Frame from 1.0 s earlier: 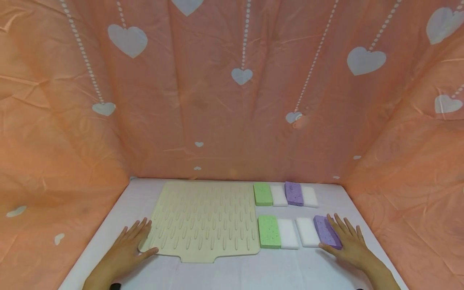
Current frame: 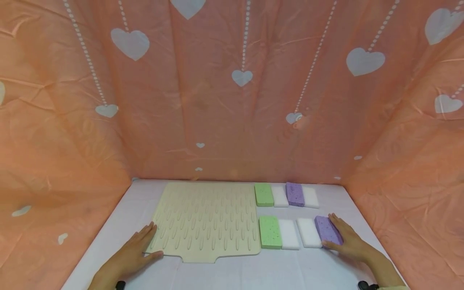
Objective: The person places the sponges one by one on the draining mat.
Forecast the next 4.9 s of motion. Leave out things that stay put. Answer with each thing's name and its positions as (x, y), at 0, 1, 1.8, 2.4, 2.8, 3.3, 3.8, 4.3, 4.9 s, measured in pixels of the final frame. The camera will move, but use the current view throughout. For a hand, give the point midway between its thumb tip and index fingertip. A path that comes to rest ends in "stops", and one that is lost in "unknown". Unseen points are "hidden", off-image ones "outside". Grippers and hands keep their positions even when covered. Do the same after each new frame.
purple sponge: (328, 231) (329, 232) (324, 223) (324, 220) (308, 216) (285, 211) (266, 207) (250, 205) (235, 200)
right hand: (324, 230) (327, 235) (323, 226) (322, 222) (306, 218) (285, 213) (265, 209) (249, 207) (233, 202)

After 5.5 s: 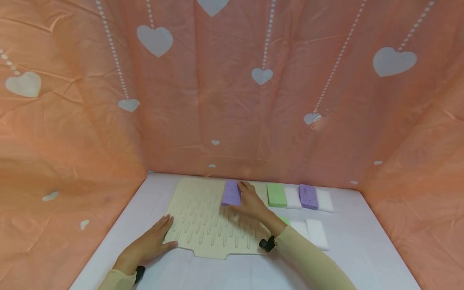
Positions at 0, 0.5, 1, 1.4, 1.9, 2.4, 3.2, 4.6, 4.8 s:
purple sponge: (232, 193) (224, 191) (215, 190) (206, 190) (201, 188) stops
right hand: (231, 195) (222, 193) (212, 191) (204, 191) (199, 189) (196, 188) (195, 188) (238, 196) (247, 198)

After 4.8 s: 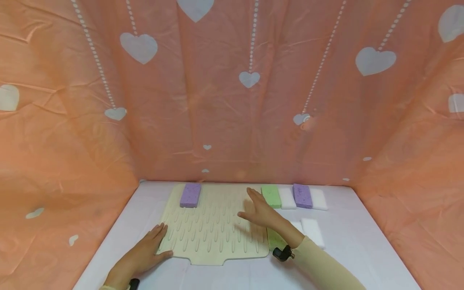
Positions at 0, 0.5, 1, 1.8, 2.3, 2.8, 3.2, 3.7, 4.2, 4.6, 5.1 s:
white sponge: (312, 232) (312, 232) (312, 232) (312, 232) (312, 232) (313, 232) (312, 226) (300, 222) (285, 219) (273, 214) (258, 209)
right hand: (240, 201) (262, 210) (288, 220) (309, 232) (309, 233) (310, 234) (310, 227) (298, 222) (283, 218) (271, 214) (256, 209)

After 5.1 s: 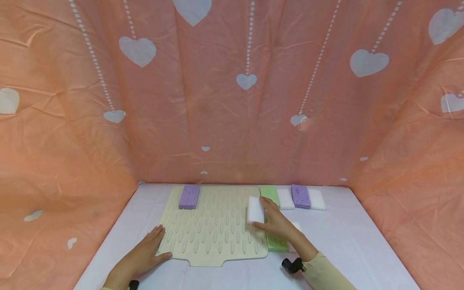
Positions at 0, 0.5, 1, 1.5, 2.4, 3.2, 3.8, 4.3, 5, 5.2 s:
white sponge: (256, 210) (244, 207) (234, 203) (227, 202) (212, 200) (206, 198) stops
right hand: (254, 210) (242, 208) (233, 203) (225, 202) (208, 202) (203, 198) (204, 196) (208, 202) (225, 203) (232, 204)

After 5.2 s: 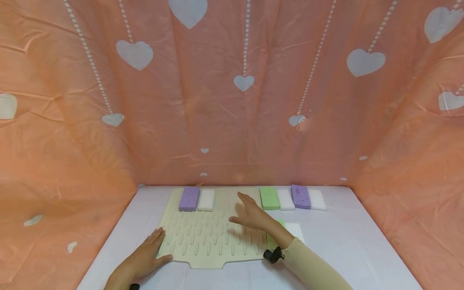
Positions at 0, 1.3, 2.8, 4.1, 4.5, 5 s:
white sponge: (295, 230) hidden (295, 236) (282, 221) (272, 218) (260, 214)
right hand: (231, 206) (273, 225) (293, 239) (281, 222) (271, 219) (259, 214)

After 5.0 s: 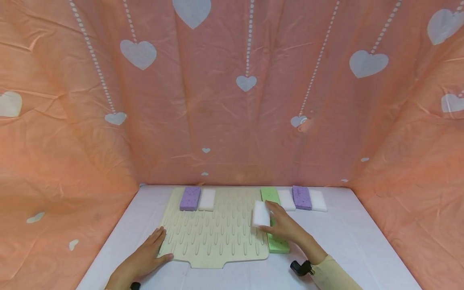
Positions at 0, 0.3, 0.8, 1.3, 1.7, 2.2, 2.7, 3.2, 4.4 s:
white sponge: (261, 214) (254, 211) (246, 205) (236, 201) (231, 200) (227, 199) stops
right hand: (260, 215) (253, 211) (244, 205) (235, 201) (230, 200) (224, 205) (221, 203) (221, 202) (233, 210)

